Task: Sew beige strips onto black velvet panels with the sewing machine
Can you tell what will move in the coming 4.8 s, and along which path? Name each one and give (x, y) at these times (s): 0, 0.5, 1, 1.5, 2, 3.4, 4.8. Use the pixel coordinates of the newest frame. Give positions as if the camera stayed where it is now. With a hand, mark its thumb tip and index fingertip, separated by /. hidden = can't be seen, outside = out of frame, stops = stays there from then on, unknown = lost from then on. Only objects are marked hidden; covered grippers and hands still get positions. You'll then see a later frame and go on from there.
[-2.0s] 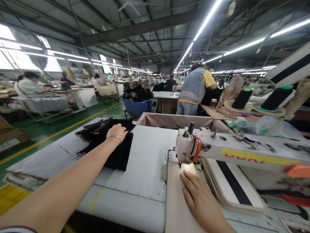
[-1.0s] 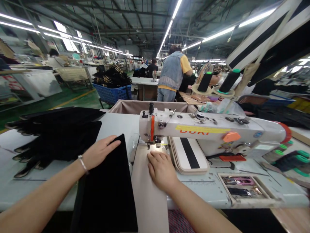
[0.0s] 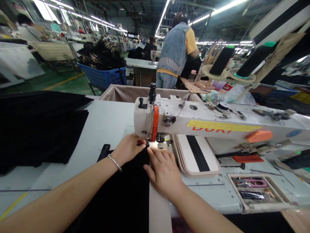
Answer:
black velvet zipper panel: (121, 197) (121, 200) (119, 205) (117, 193) (118, 189) (124, 153) (125, 135)
beige rounded strip: (159, 207) (159, 209) (159, 212) (158, 192) (158, 190) (157, 160) (155, 148)
left hand: (145, 144)/(145, 146) (142, 161)/(148, 152) (141, 163)/(148, 153) outside (140, 200)/(154, 184) (137, 191)/(149, 193) (139, 161)/(147, 162)
right hand: (145, 166)/(147, 148) (146, 168)/(146, 154) (147, 171)/(147, 156) outside/(147, 221) outside/(146, 222) (156, 199)/(147, 185) (159, 170)/(150, 162)

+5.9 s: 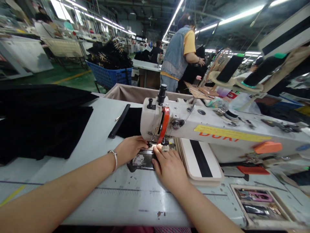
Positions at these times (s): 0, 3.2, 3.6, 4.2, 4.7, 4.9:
black velvet zipper panel: hidden (46, 97) (46, 97) (32, 98) (68, 221) (94, 210)
beige rounded strip with black stripe: (201, 158) (145, 199) (145, 193) (143, 190) (145, 204) (151, 207)
left hand: (142, 145)/(148, 149) (147, 160)/(154, 155) (140, 154)/(147, 149) (53, 105)/(41, 106) (109, 170)/(111, 173) (115, 145)/(110, 138)

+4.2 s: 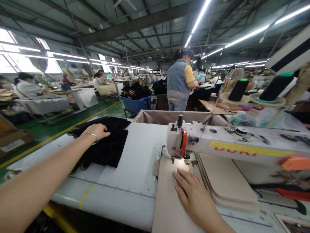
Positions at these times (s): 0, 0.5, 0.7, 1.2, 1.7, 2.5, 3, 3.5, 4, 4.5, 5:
black velvet zipper panel: (106, 127) (129, 203) (136, 209) (140, 205) (144, 206) (155, 201) (156, 200) (157, 202) (157, 204) (156, 196) (155, 192)
beige rounded strip with black stripe: (172, 201) (176, 214) (182, 217) (181, 221) (181, 213) (187, 218) (187, 219) (188, 221) (189, 224) (188, 212) (187, 206)
left hand: (112, 131)/(107, 131) (147, 176)/(147, 180) (146, 159)/(142, 153) (155, 172)/(148, 171) (152, 156)/(148, 158) (169, 162)/(170, 164) (170, 160)/(170, 162) (170, 174)/(174, 169) (169, 179)/(174, 172) outside (167, 217)/(181, 202)
right hand: (180, 187)/(174, 173) (177, 181)/(174, 169) (177, 182)/(174, 169) (177, 181)/(173, 168) (177, 178)/(174, 167) (175, 178)/(175, 164) (174, 179)/(175, 164) (176, 178)/(174, 167) (178, 184)/(175, 172) outside outside

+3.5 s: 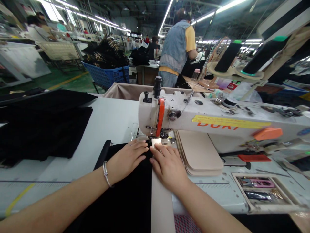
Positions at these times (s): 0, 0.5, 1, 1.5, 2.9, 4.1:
black velvet zipper panel: (125, 193) (124, 194) (122, 186) (121, 182) (126, 144) (128, 120)
beige rounded strip with black stripe: (161, 199) (162, 203) (162, 193) (162, 187) (159, 156) (157, 141)
left hand: (145, 156)/(150, 149) (144, 161)/(149, 153) outside (139, 202)/(155, 184) (138, 177)/(148, 181) (144, 140)/(149, 142)
right hand: (152, 159)/(150, 148) (153, 166)/(151, 154) outside/(150, 227) (154, 231)/outside (157, 191)/(150, 181) (154, 157)/(151, 145)

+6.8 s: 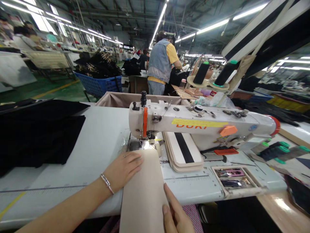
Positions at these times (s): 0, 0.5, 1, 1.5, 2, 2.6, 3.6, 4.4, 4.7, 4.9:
black velvet zipper panel: (51, 109) (51, 109) (51, 109) (26, 110) (84, 186) (106, 197) (116, 190) (116, 188) (116, 188) (116, 180)
beige rounded strip: (143, 193) (139, 186) (137, 188) (133, 184) (139, 195) (146, 201) (150, 194) (150, 195) (151, 193) (150, 180)
left hand: (139, 166)/(144, 160) (139, 156)/(144, 152) (140, 156)/(146, 151) (50, 112)/(41, 117) (109, 173)/(113, 176) (132, 151)/(135, 151) (137, 146)/(137, 146) (137, 156)/(142, 152) (134, 180)/(142, 167) outside/(138, 224)
right hand: (164, 205)/(165, 187) (157, 189)/(159, 171) (158, 187)/(158, 171) (145, 166)/(141, 154) (142, 163)/(140, 152) (142, 162)/(141, 151) (139, 164)/(140, 150) (141, 163)/(141, 150) (142, 181)/(140, 167) outside/(140, 208)

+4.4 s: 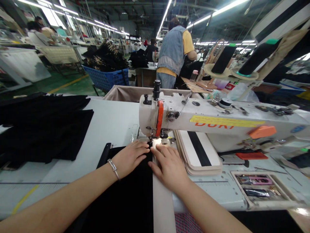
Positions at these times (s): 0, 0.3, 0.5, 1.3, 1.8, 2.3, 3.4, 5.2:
black velvet zipper panel: (126, 193) (125, 194) (125, 183) (124, 189) (125, 171) (128, 148) (128, 121) hidden
beige rounded strip: (163, 201) (164, 200) (162, 183) (163, 185) (161, 174) (160, 158) (157, 141) hidden
left hand: (146, 154)/(151, 150) (144, 180)/(152, 167) outside/(150, 232) (139, 208)/(154, 189) (143, 183)/(156, 172) (138, 188)/(151, 189) (144, 142)/(150, 145) (141, 167)/(146, 154)
right hand: (151, 162)/(151, 148) (152, 182)/(151, 167) outside/(152, 214) outside/(152, 225) (156, 226)/(150, 205) (156, 196)/(150, 183) (153, 158)/(152, 145) unknown

